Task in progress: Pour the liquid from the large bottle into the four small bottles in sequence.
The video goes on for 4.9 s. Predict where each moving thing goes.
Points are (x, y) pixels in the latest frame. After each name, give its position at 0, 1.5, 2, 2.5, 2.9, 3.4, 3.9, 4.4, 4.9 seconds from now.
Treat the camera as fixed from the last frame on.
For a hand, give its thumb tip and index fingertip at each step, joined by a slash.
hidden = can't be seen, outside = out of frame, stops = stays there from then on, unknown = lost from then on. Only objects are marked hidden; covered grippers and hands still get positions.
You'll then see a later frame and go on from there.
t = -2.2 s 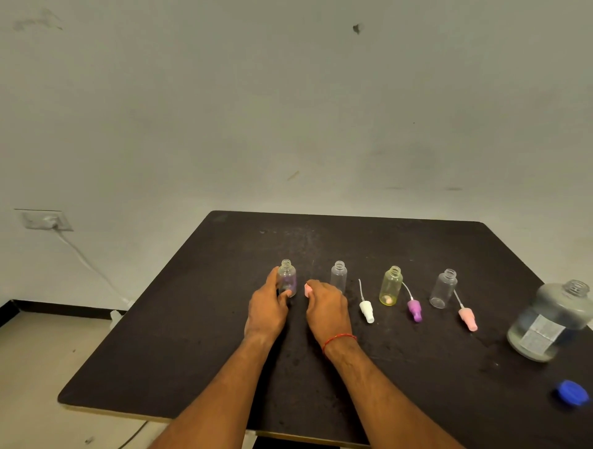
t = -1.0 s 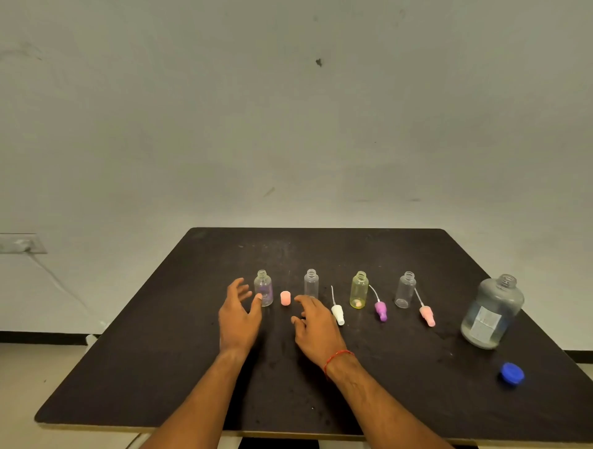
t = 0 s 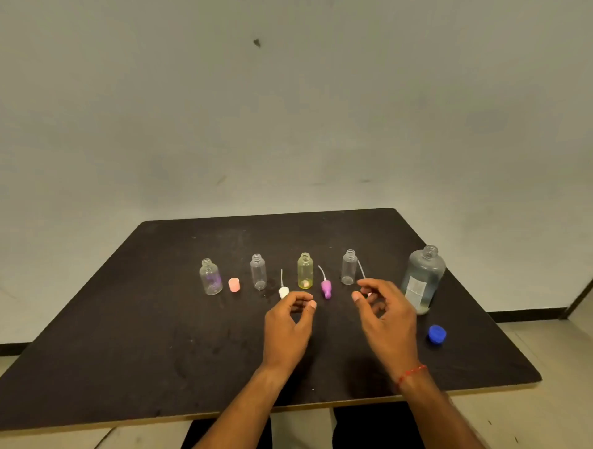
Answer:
large clear bottle with label: (423, 280) (401, 255) (404, 255) (409, 252) (410, 251) (409, 248) (410, 248) (409, 250) (407, 258)
small clear bottle: (348, 267) (361, 261) (362, 260) (364, 263) stops
left hand: (312, 304)/(314, 298) (374, 264)/(366, 256) (374, 264)/(368, 254) (377, 267)/(370, 255) (378, 269)/(370, 255) (377, 267)/(369, 252) (377, 268)/(369, 253) (377, 269)/(370, 254) (379, 270)/(374, 255)
right hand: (354, 295)/(357, 282) (391, 273)/(403, 235) (400, 273)/(402, 235) (409, 271)/(405, 227) (411, 267)/(403, 224) (412, 266)/(403, 222) (412, 265)/(401, 220) (413, 266)/(402, 223) (404, 274)/(405, 234)

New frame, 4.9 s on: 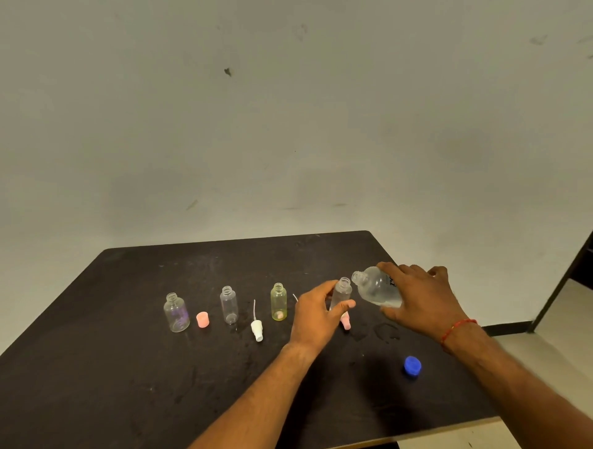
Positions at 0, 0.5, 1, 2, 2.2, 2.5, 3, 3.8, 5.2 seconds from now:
large clear bottle with label: (381, 287) (393, 304) (396, 306) (397, 308) (396, 308) (388, 310) (385, 311) (350, 291) (327, 279)
small clear bottle: (341, 294) (332, 298) (327, 296) stops
left hand: (353, 300)/(348, 284) (342, 302)/(336, 294) (335, 299)/(329, 293) (332, 293)/(312, 275) (307, 297)/(310, 300) (280, 299)/(267, 289) (288, 300)/(280, 292) (296, 295)/(288, 280) (294, 300)/(287, 280)
right hand: (378, 305)/(378, 264) (374, 315)/(395, 282) (375, 314)/(400, 285) (378, 316)/(405, 289) (376, 317)/(401, 289) (368, 320)/(393, 289) (366, 321)/(389, 291) (336, 309)/(345, 266) (328, 296)/(315, 254)

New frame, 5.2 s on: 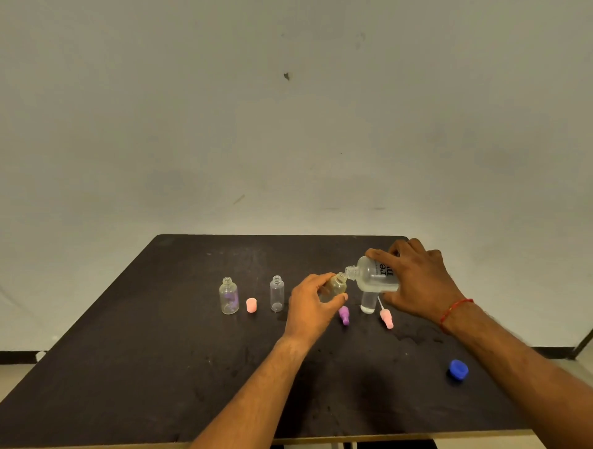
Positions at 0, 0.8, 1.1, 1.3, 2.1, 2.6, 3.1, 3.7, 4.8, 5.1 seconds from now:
large clear bottle with label: (379, 275) (379, 273) (378, 273) (379, 274) (381, 278) (405, 292) (419, 304) (420, 307) (376, 319) (363, 317)
small yellow-tinted bottle: (332, 288) (332, 287) (332, 288) (332, 289) (337, 290) (330, 291) (320, 292) stops
left hand: (345, 293)/(337, 273) (346, 292)/(337, 273) (346, 293)/(340, 275) (346, 293)/(340, 275) (349, 295)/(342, 276) (340, 293)/(330, 275) (328, 294)/(320, 282) (328, 293)/(317, 280) (281, 301)/(269, 293) (285, 301)/(267, 287)
right hand: (379, 292)/(369, 250) (381, 289)/(367, 247) (382, 289)/(366, 247) (381, 290)/(366, 246) (380, 294)/(372, 253) (390, 301)/(405, 270) (399, 314)/(423, 283) (400, 315)/(425, 285) (356, 330)/(381, 293) (343, 327)/(369, 290)

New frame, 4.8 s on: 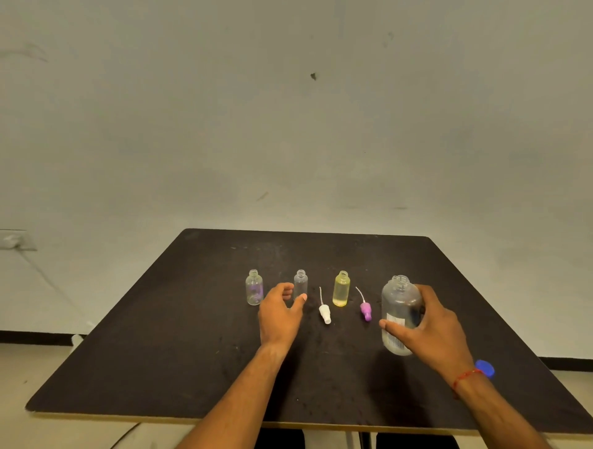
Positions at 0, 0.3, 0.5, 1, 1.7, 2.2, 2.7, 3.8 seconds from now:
large clear bottle with label: (400, 315) (387, 312) (384, 311) (381, 308) (375, 288) (377, 282) (377, 280) (376, 277)
small clear bottle: (300, 286) (300, 286) (300, 285) (301, 277) (327, 289) (329, 292) stops
left hand: (304, 294)/(293, 286) (308, 295)/(290, 280) (310, 293)/(298, 281) (310, 280)/(299, 275) (334, 295)/(330, 276) stops
right hand: (380, 325)/(406, 290) (367, 321)/(393, 287) (365, 320)/(391, 285) (362, 317)/(388, 282) (363, 309)/(371, 267) (372, 304)/(370, 263) (376, 299)/(370, 257) (389, 300)/(369, 257)

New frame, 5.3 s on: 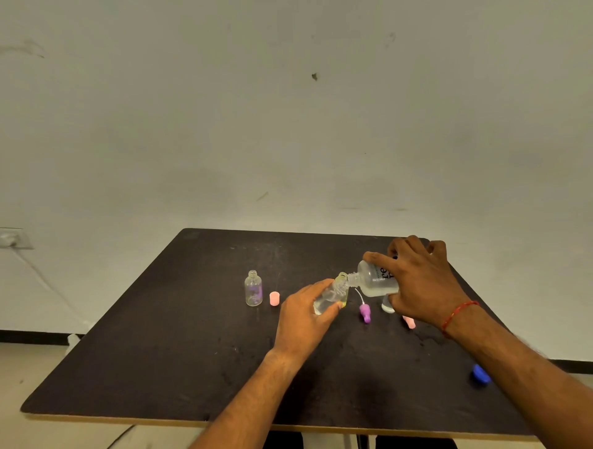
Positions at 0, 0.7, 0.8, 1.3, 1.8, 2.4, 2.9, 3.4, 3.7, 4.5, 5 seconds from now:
large clear bottle with label: (378, 279) (380, 281) (381, 283) (394, 311) (390, 314) (386, 313) (366, 313) (355, 310) (351, 310) (343, 293) (346, 294)
small clear bottle with purple label: (253, 289) (253, 289) (253, 289) (253, 289) (253, 289) (253, 289) (253, 289) (253, 286) (254, 284) (295, 301) (298, 307)
small clear bottle: (331, 296) (332, 296) (332, 296) (319, 289) (307, 289) stops
left hand: (340, 301)/(334, 279) (342, 302)/(336, 279) (344, 302)/(338, 280) (325, 297)/(319, 286) (309, 296)/(306, 284) (305, 296)/(295, 279) (257, 291)/(258, 289) (268, 289)/(253, 281) (267, 286)/(257, 280) (312, 309)/(298, 286) (314, 313)/(301, 288)
right hand: (387, 296)/(367, 253) (390, 301)/(372, 259) (385, 302)/(373, 262) (375, 319)/(395, 284) (370, 322)/(396, 285) (364, 320)/(392, 286) (346, 321)/(369, 285) (335, 322)/(356, 284) (331, 320)/(352, 282) (336, 313)/(338, 272) (347, 312)/(340, 271)

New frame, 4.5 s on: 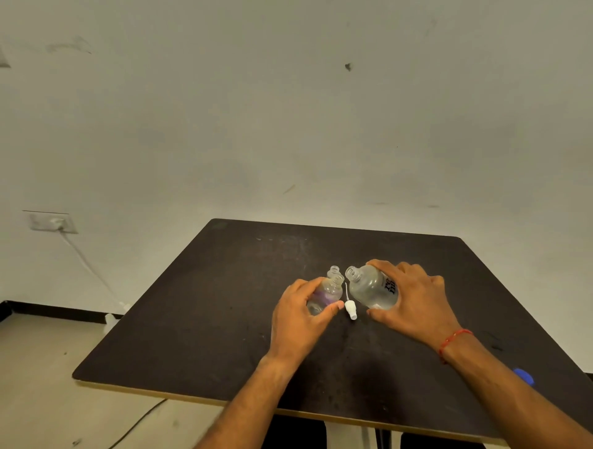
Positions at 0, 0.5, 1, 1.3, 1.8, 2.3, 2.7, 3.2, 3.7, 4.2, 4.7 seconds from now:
large clear bottle with label: (374, 288) (378, 289) (380, 282) (379, 280) (378, 279) stops
right hand: (367, 308)/(369, 266) (378, 308)/(371, 265) (388, 304)/(370, 259) (389, 299)/(368, 254) (388, 299)/(363, 254) (392, 300)/(363, 255) (391, 296)/(362, 253) (390, 295)/(361, 253) (388, 292)/(360, 251) (383, 290)/(355, 248) (382, 297)/(366, 254)

